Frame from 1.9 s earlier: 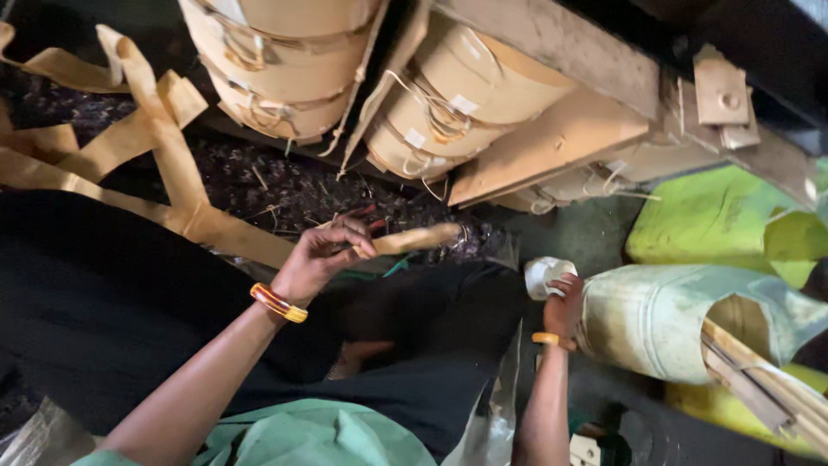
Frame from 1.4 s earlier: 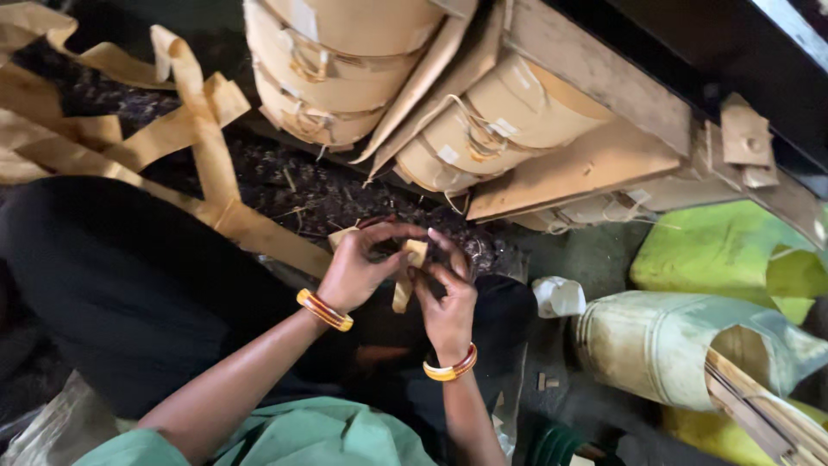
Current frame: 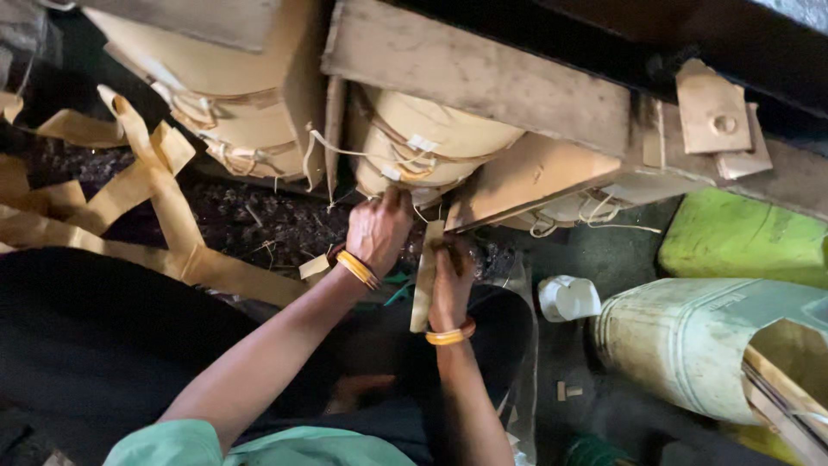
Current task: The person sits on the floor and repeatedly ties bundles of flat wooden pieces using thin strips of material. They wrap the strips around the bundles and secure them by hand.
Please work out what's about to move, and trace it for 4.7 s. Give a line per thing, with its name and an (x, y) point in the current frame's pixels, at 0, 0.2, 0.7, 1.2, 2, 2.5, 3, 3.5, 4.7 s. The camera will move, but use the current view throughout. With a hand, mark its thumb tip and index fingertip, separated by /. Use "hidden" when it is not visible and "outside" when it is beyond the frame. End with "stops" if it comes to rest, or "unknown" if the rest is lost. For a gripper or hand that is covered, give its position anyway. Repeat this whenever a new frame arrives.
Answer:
short brown paper strip: (426, 274) (418, 256) (396, 241) (415, 232) (405, 195) (416, 207) (401, 207) (394, 175) (411, 244)
left hand: (400, 207)/(404, 194) (396, 200)/(407, 192) (390, 194)/(390, 178) (400, 201)/(395, 178) (387, 229)/(397, 203) (406, 200)/(401, 190) (397, 212)/(389, 196) (394, 201)/(383, 196) (407, 226)/(396, 223)
right hand: (438, 248)/(437, 240) (426, 228)/(427, 223) (401, 212)/(399, 204) (411, 207)/(408, 197) (410, 204)/(408, 197) (425, 225)/(423, 211) (398, 197)/(399, 210) (403, 209)/(391, 198) (413, 211)/(398, 197)

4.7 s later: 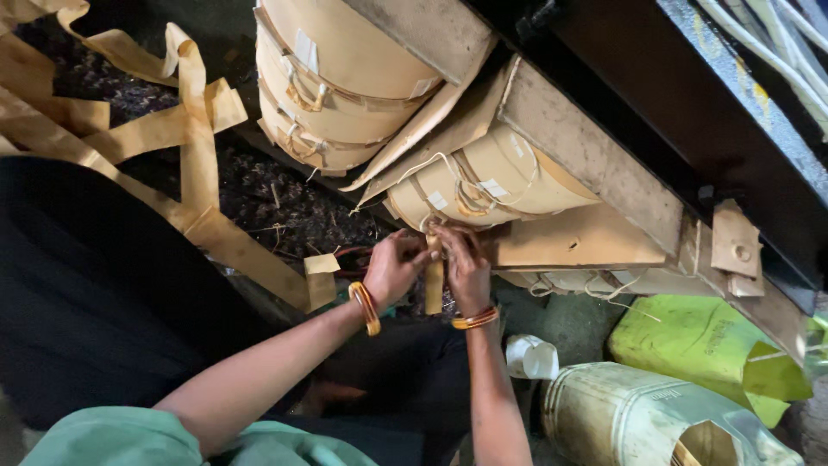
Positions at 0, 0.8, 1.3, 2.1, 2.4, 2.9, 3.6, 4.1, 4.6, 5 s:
short brown paper strip: (433, 272) (427, 204) (422, 230) (421, 264) (440, 218) (452, 235) (420, 259) (443, 231) (430, 228) (432, 234)
left hand: (434, 254)/(422, 248) (425, 227)/(422, 228) (423, 242)/(424, 226) (427, 236)/(421, 251) (429, 233)/(428, 231) (428, 235)/(427, 228) (431, 241)/(427, 237) (431, 233)/(432, 232) (424, 237)/(431, 228) (429, 243)/(427, 233)
right hand: (447, 243)/(438, 226) (440, 235)/(449, 227) (437, 239)/(432, 227) (446, 252)/(441, 234) (441, 241)/(443, 234) (438, 242)/(441, 226) (446, 262)/(440, 232) (442, 247)/(450, 239) (429, 240)/(434, 230) (445, 254)/(443, 233)

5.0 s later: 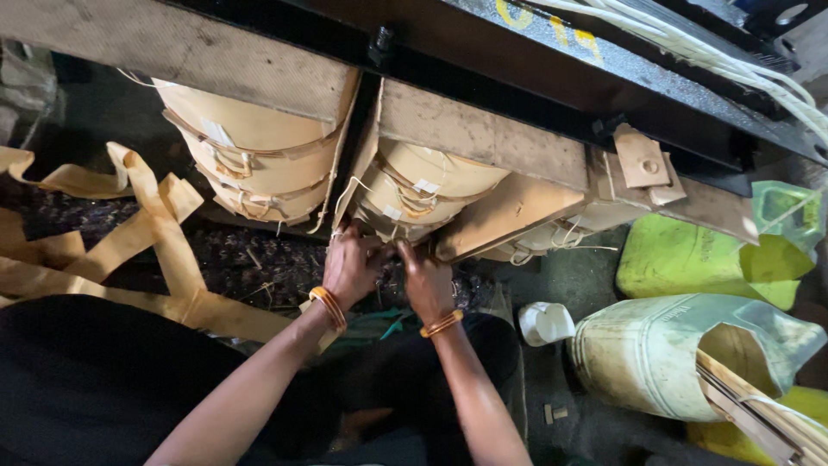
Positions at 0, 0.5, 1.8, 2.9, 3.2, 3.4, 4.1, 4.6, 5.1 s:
left hand: (385, 253)/(381, 244) (387, 242)/(392, 236) (387, 253)/(385, 247) (369, 229)/(380, 240) (378, 240)/(390, 239) (391, 250)/(401, 237) (392, 243)/(395, 237) (396, 247)/(393, 235) (390, 249)/(383, 248)
right hand: (406, 257)/(398, 238) (398, 254)/(397, 244) (502, 319)/(524, 298) (391, 259)/(414, 239) (395, 246)/(405, 237) (392, 242)/(395, 236) (409, 268)/(405, 249) (406, 270)/(407, 246) (391, 256)/(398, 238)

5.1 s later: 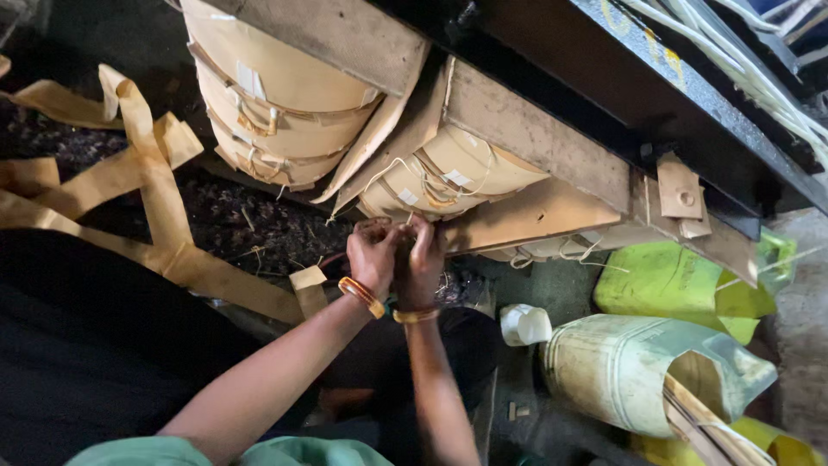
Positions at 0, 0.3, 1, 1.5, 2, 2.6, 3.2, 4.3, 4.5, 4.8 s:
short brown paper strip: (401, 228) (401, 229) (403, 226) (398, 228) (407, 223) (364, 219) (419, 232) stops
short brown paper strip: hidden hidden hidden hidden hidden hidden (422, 314) (460, 367) stops
long brown paper tape: (233, 282) (233, 282) (233, 282) (233, 282) (233, 282) (233, 282) (270, 281) (208, 285) stops
left hand: (398, 229)/(391, 226) (386, 225)/(384, 224) (407, 231)/(409, 218) (405, 227)/(410, 219) (411, 225)/(412, 217) (373, 211)/(372, 201) (386, 328)/(392, 302) (431, 351)/(428, 316) (445, 360)/(441, 353) (433, 344)/(440, 342)
right hand: (401, 237)/(413, 220) (406, 235)/(408, 226) (412, 218)/(413, 216) (402, 241)/(412, 222) (415, 229)/(412, 217) (293, 283)/(282, 261) (445, 324)/(442, 317) (497, 385)/(492, 379) (497, 383)/(491, 378) (485, 383)/(483, 375)

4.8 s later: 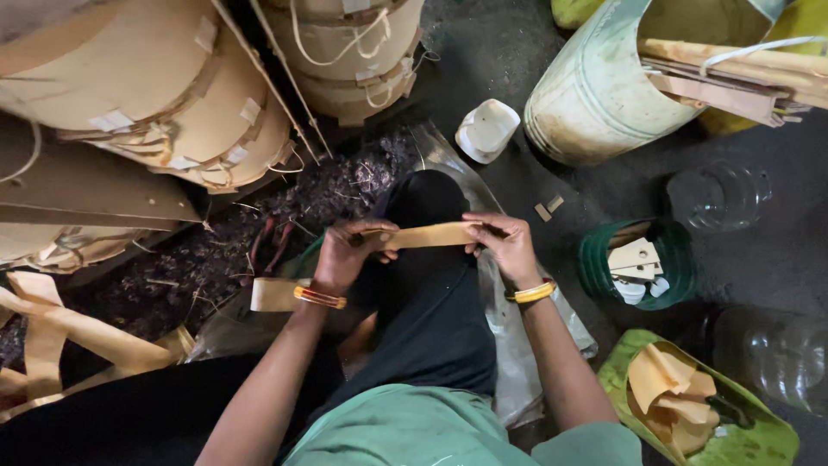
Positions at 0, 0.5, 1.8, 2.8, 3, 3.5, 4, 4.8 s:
short brown paper strip: (430, 236) (426, 239) (355, 208) (429, 209) (426, 201) (446, 150) (434, 128) (434, 119)
left hand: (386, 236)/(393, 229) (376, 244)/(391, 241) (310, 249)/(332, 230) (419, 156)/(419, 142) (418, 152)/(414, 139) (398, 112)/(390, 86) (411, 88)/(407, 76) (404, 89)/(395, 85)
right hand: (472, 229)/(466, 223) (477, 236)/(467, 234) (488, 151)/(486, 127) (451, 168)/(436, 159) (455, 149)/(441, 134) (444, 114)/(439, 118) (423, 103)/(415, 101) (413, 101)/(405, 96)

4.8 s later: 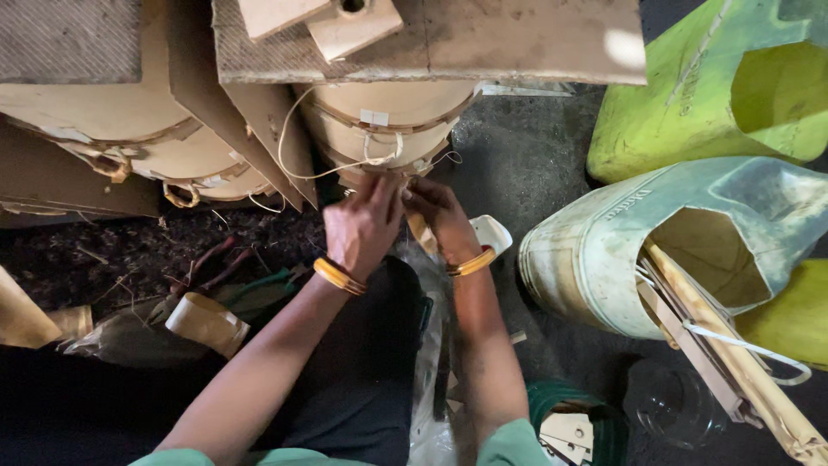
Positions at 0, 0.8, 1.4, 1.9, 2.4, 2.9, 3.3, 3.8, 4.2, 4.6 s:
short brown paper strip: (419, 225) (401, 203) (401, 185) (404, 202) (376, 166) (391, 185) (407, 238) (385, 172) (410, 183) (391, 193)
left hand: (394, 190)/(387, 182) (365, 218)/(385, 194) (380, 192)/(379, 166) (384, 203)/(375, 181) (389, 194)/(366, 185) (391, 209)/(381, 195) (404, 219)/(395, 215) (392, 195)/(391, 189) (392, 195)/(385, 192) (391, 214)/(386, 201)
right hand: (409, 193)/(406, 184) (405, 195)/(396, 186) (414, 198)/(412, 182) (400, 183)/(391, 196) (397, 198)/(385, 188) (399, 190)/(397, 185) (400, 208)/(388, 190) (408, 194)/(407, 187) (402, 204)/(392, 186) (405, 195)/(396, 188)

